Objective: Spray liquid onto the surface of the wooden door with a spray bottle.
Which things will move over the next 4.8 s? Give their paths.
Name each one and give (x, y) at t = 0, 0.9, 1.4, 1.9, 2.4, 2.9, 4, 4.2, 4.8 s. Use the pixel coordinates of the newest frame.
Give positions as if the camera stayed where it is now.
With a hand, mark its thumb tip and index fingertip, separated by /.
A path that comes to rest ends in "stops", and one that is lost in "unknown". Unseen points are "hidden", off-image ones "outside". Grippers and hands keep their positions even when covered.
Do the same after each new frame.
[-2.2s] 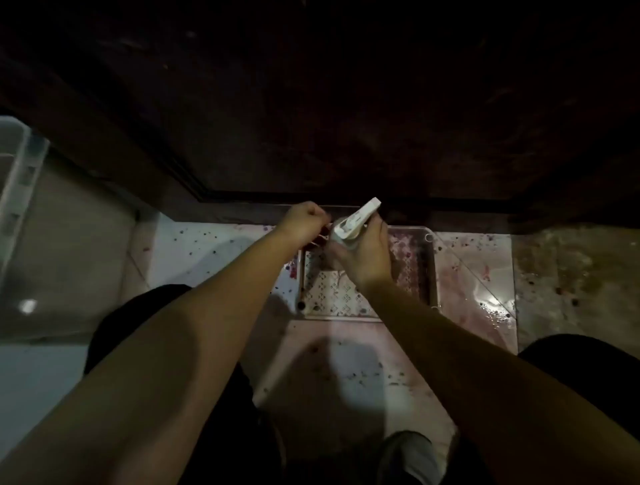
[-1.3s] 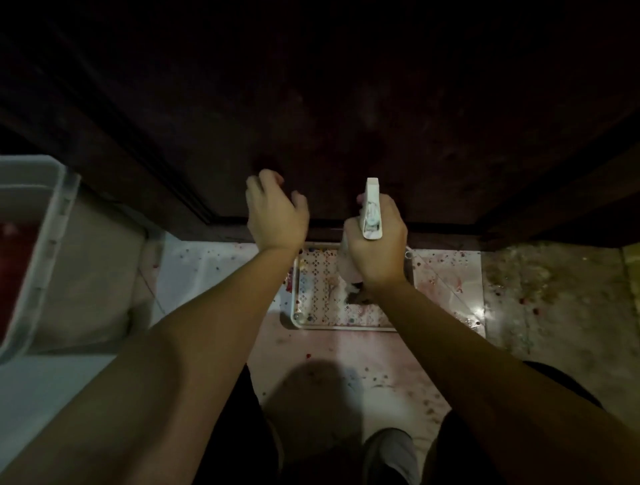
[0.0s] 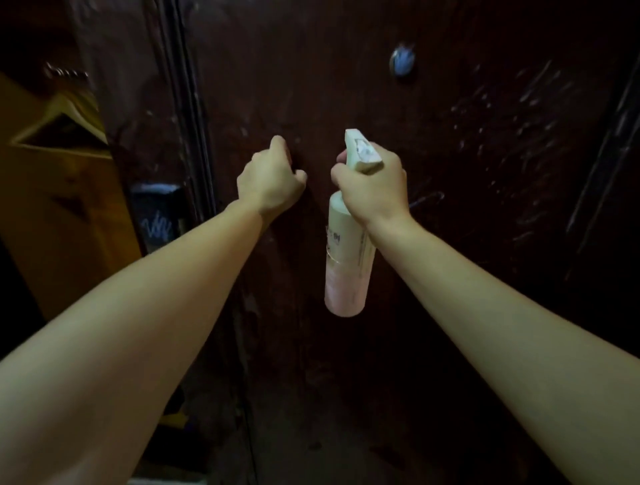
white spray bottle with pink liquid: (351, 234) (194, 39) (167, 48) (223, 20) outside (359, 12) (539, 55) (562, 63) outside
left hand: (301, 167)/(287, 158) (142, 7)/outside (149, 23)/outside (197, 8)/outside (243, 30)/outside (280, 26)/outside (407, 20)/outside (422, 29)/outside (489, 50)/outside
right hand: (334, 169)/(335, 164) outside outside outside outside outside outside outside outside

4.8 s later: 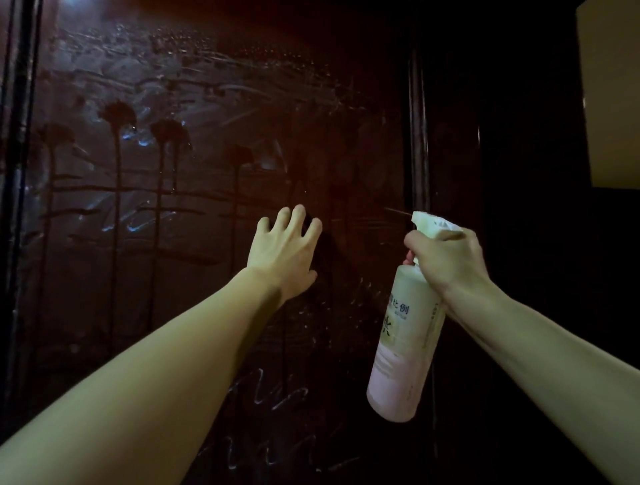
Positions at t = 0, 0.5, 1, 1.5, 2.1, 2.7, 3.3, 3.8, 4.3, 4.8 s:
white spray bottle with pink liquid: (412, 316) (454, 323) (460, 364) (434, 386) (364, 407) (284, 419) (245, 431) (171, 471) outside outside
left hand: (319, 269)/(317, 212) (354, 278)/(346, 219) (355, 287)/(356, 234) (332, 301)/(337, 243) (264, 325)/(265, 258) (223, 326)/(208, 256) (195, 336)/(192, 267) (143, 354)/(141, 282) (26, 395)/(17, 317) outside
right hand: (406, 241)/(403, 242) (446, 246)/(450, 247) (443, 280)/(448, 287) (416, 307)/(417, 313) (346, 327)/(348, 332) (269, 334)/(272, 341) (232, 340)/(241, 355) (155, 365)/(167, 372) (38, 406)/(50, 415) outside

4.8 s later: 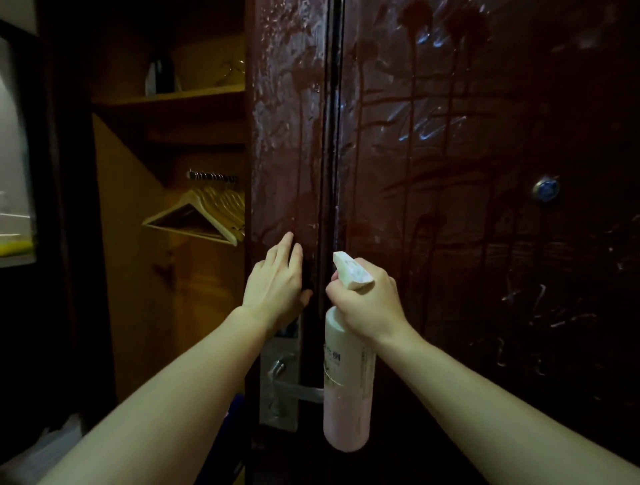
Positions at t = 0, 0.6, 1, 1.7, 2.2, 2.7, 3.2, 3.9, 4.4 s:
white spray bottle with pink liquid: (349, 356) (343, 388) (330, 416) (321, 443) (336, 475) outside outside outside outside
left hand: (313, 285)/(295, 236) (307, 307)/(286, 255) (298, 318)/(260, 278) (282, 358)/(263, 292) (279, 374)/(264, 299) (293, 382)/(272, 310) (297, 392)/(280, 350) (307, 399)/(304, 377) (356, 409)/(357, 349)
right hand: (332, 283)/(334, 288) (320, 317)/(328, 325) (303, 340)/(309, 343) (295, 371)/(300, 373) (313, 397)/(318, 399) (327, 418)/(331, 419) (319, 449)/(325, 449) (373, 442)/(378, 446) (453, 444)/(457, 448)

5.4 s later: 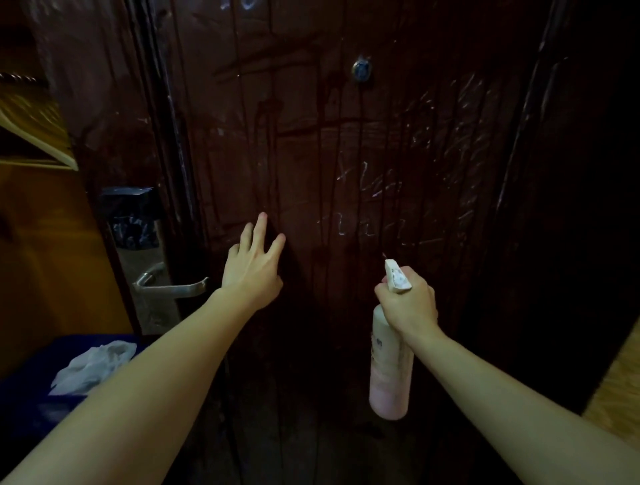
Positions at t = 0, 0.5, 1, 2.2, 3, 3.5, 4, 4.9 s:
white spray bottle with pink liquid: (391, 345) (441, 340) (487, 338) (516, 358) (460, 365) (408, 366) (362, 383) (348, 403)
left hand: (279, 274)/(281, 228) (313, 259)/(322, 227) (355, 260)/(374, 226) (362, 274)/(386, 235) (320, 291)/(340, 251) (279, 288)/(302, 249) (263, 283)/(294, 246) (270, 308)/(292, 254)
right hand: (381, 284)/(383, 287) (424, 276)/(430, 283) (477, 274)/(484, 284) (498, 300)/(506, 307) (440, 316)/(443, 317) (388, 321)/(390, 320) (342, 334)/(345, 333) (334, 346)/(337, 352)

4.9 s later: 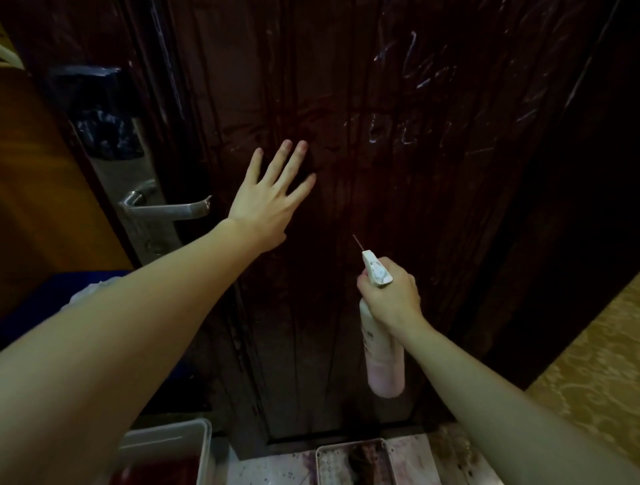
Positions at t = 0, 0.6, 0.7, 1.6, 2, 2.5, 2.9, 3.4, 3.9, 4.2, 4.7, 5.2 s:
white spray bottle with pink liquid: (380, 331) (401, 324) (400, 323) (353, 357) (329, 368) (293, 386) (261, 399) (250, 407) (294, 393) (332, 390) (375, 393) (411, 390)
left hand: (286, 235)/(311, 169) (291, 237)/(306, 173) (287, 239)/(297, 178) (265, 296)/(245, 235) (249, 321)/(235, 267) (211, 323)/(216, 281) (211, 324)/(182, 293) (198, 346)/(181, 300) (239, 330)/(202, 294) (243, 330)/(228, 300) (294, 332)/(283, 292) (305, 326)/(308, 289)
right hand: (362, 273)/(367, 280) (387, 274)/(392, 282) (388, 275)/(392, 280) (336, 311)/(342, 322) (314, 326)/(319, 336) (274, 348)/(283, 362) (237, 368)/(241, 370) (227, 374)/(231, 381) (281, 356)/(281, 360) (325, 354)/(325, 354) (372, 355)/(373, 356) (416, 351)/(417, 354)

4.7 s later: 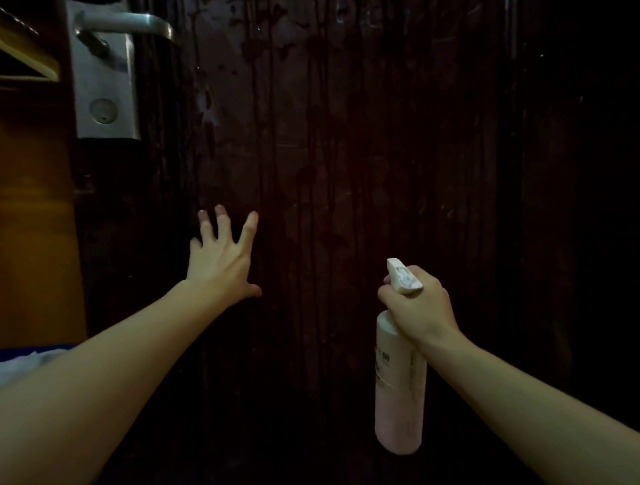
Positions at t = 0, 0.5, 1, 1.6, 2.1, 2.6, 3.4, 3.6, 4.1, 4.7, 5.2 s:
white spray bottle with pink liquid: (400, 360) (463, 360) (522, 368) (545, 386) (569, 399) (596, 420) (460, 436) (429, 439) (381, 447) (331, 466) outside
left hand: (266, 293)/(251, 209) (283, 287)/(284, 205) (284, 287)/(285, 208) (347, 292)/(363, 221) (387, 298)/(387, 222) (385, 290)/(409, 234) (310, 338)/(305, 269) (286, 349)/(282, 280) (283, 355)/(280, 283) (233, 374)/(230, 297) (233, 373)/(230, 299)
right hand: (381, 286)/(383, 285) (448, 282)/(450, 284) (510, 289)/(513, 294) (530, 307)/(533, 311) (552, 316)/(558, 324) (580, 338)/(585, 345) (426, 356)/(432, 360) (396, 359)/(401, 364) (354, 373)/(355, 373) (301, 391)/(302, 391) (274, 414)/(275, 412)

